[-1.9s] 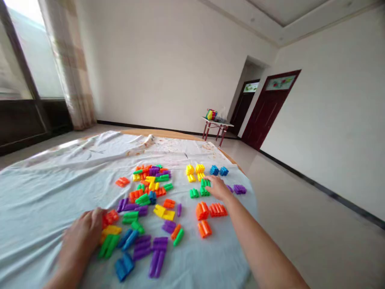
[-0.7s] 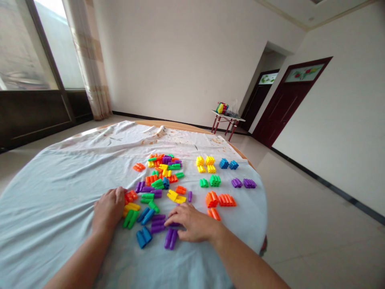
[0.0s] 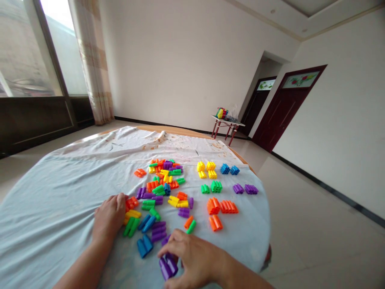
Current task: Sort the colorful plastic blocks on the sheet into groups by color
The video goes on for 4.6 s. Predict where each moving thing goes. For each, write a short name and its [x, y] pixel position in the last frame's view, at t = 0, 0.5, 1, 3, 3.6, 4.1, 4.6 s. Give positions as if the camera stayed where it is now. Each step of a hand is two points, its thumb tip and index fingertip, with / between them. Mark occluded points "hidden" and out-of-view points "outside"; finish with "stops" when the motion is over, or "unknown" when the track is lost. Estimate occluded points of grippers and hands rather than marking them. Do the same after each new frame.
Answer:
purple plastic block: [168, 267] [167, 214] [147, 236] [249, 184] [250, 184] [250, 184] [251, 187]
blue plastic block: [145, 246] [145, 246] [150, 216] hidden hidden hidden [157, 219]
right hand: outside/[156, 259] [164, 228]/[160, 209] [140, 261]/[137, 232] [249, 187]/[247, 179] [251, 188]/[248, 179] [248, 189]/[246, 180] [229, 186]/[225, 180]

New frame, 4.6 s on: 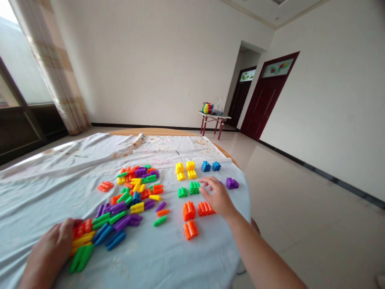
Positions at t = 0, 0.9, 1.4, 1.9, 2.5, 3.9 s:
orange plastic block: [82, 228] [82, 228] [88, 232] [108, 223] [108, 228] [120, 233]
right hand: [202, 189]/[199, 183] [134, 218]/[128, 210] [126, 241]/[124, 222] [139, 230]/[135, 218] [131, 235]/[122, 228] [130, 233]/[118, 234]

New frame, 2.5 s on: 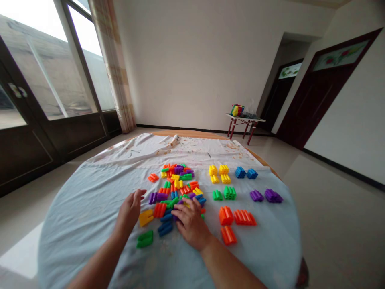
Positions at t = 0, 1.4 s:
orange plastic block: [159, 210] [169, 217]
left hand: [141, 191]/[148, 193] [137, 203]/[140, 198]

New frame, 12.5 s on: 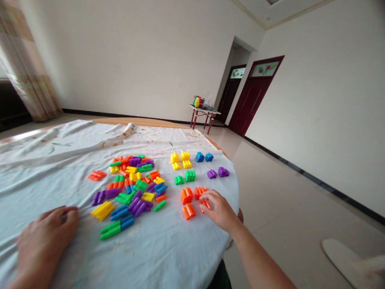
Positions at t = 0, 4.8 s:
right hand: [202, 206]/[200, 202] [184, 172]/[183, 174]

